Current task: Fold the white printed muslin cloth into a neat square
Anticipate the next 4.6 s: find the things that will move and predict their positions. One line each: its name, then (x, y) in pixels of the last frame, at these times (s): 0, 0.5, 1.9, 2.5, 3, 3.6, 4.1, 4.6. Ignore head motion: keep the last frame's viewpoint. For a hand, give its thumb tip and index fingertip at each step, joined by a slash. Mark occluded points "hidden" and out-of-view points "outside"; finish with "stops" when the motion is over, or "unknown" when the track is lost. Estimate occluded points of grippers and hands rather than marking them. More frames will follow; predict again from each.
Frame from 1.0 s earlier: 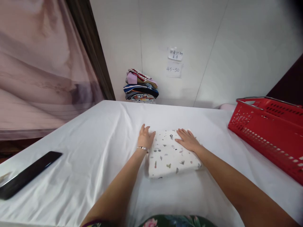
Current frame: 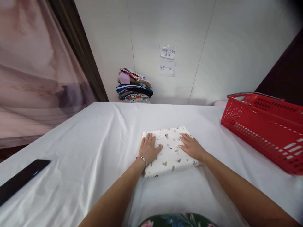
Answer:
white printed muslin cloth: (169, 151) (169, 151) (171, 153) (175, 150) stops
right hand: (180, 146)/(179, 138) (182, 159)/(179, 148) (194, 151)/(196, 140) (198, 140)/(197, 133) (168, 186)/(162, 164) (171, 175)/(165, 159) (183, 135)/(184, 128) unknown

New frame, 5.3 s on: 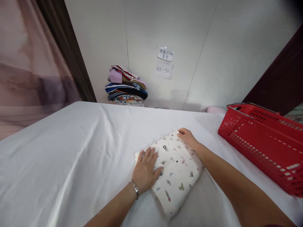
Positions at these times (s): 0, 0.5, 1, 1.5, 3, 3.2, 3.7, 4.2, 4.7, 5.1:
right hand: (178, 134)/(177, 133) (179, 133)/(178, 132) (179, 133)/(180, 134) (179, 131)/(179, 132) (164, 143)/(164, 135) (164, 143)/(164, 134) (163, 142)/(163, 135) (169, 140)/(170, 132) (180, 132)/(178, 129) (176, 132)/(176, 132)

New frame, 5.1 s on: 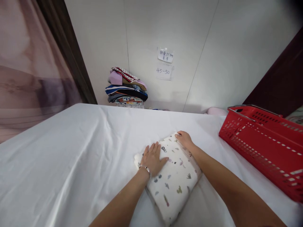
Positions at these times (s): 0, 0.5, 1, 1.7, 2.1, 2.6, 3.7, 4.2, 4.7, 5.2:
white printed muslin cloth: (170, 173) (170, 173) (170, 173) (173, 172) (176, 166) (176, 167) (176, 167) (176, 167) (180, 164) (179, 167)
left hand: (167, 157)/(160, 145) (167, 157)/(161, 145) (167, 157)/(161, 145) (155, 149)/(152, 150) (151, 157)/(149, 161) (151, 158)/(150, 163) (150, 157)/(150, 162) (151, 157)/(150, 161) (157, 165)/(155, 169) (162, 168)/(159, 162)
right hand: (176, 135)/(176, 135) (176, 134)/(175, 132) (164, 147)/(164, 137) (199, 159)/(201, 151) (193, 141)/(194, 134) (170, 173)/(169, 160) (162, 141)/(163, 135) (185, 179)/(183, 166) (201, 172)/(200, 159) (196, 199)/(192, 183)

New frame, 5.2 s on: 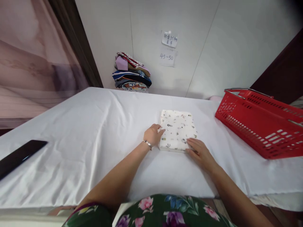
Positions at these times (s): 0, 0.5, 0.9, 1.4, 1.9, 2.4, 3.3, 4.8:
left hand: (164, 131)/(162, 128) (164, 149)/(169, 140) (165, 150)/(168, 140) (164, 151)/(167, 140) (164, 151)/(167, 140) (164, 150)/(167, 140) (166, 152)/(170, 144) (164, 144)/(167, 141)
right hand: (188, 150)/(186, 141) (199, 153)/(196, 142) (178, 125)/(174, 123) (166, 113)/(164, 112) (166, 112)/(166, 112) (163, 112)/(163, 112) (163, 112)/(162, 111) (189, 125)/(192, 114)

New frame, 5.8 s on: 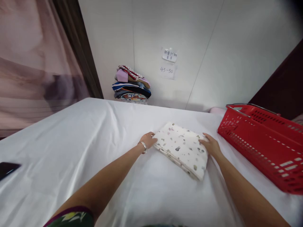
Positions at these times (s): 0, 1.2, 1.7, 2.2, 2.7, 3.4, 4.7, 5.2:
left hand: (156, 138)/(155, 135) (160, 149)/(165, 147) (159, 147)/(163, 147) (159, 150)/(164, 148) (159, 147)/(163, 148) (158, 150)/(162, 147) (161, 145)/(162, 146) (159, 147)/(161, 147)
right hand: (199, 141)/(201, 135) (181, 158)/(177, 158) (180, 159)/(177, 158) (181, 158)/(177, 158) (182, 158)/(177, 158) (180, 160)/(176, 158) stops

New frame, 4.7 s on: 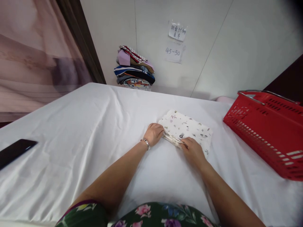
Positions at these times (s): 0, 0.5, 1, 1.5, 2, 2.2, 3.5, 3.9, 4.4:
left hand: (164, 131)/(165, 132) (162, 132)/(165, 133) (161, 132)/(163, 131) (161, 131)/(162, 132) (157, 132)/(162, 130) (157, 132)/(162, 130) (161, 132)/(162, 133) stops
right hand: (183, 144)/(180, 143) (182, 145)/(179, 144) (181, 146)/(179, 144) (182, 145)/(178, 144) (183, 147)/(178, 143) (189, 153)/(184, 147) (207, 152)/(213, 145) (208, 152)/(207, 145) (185, 142)/(185, 134)

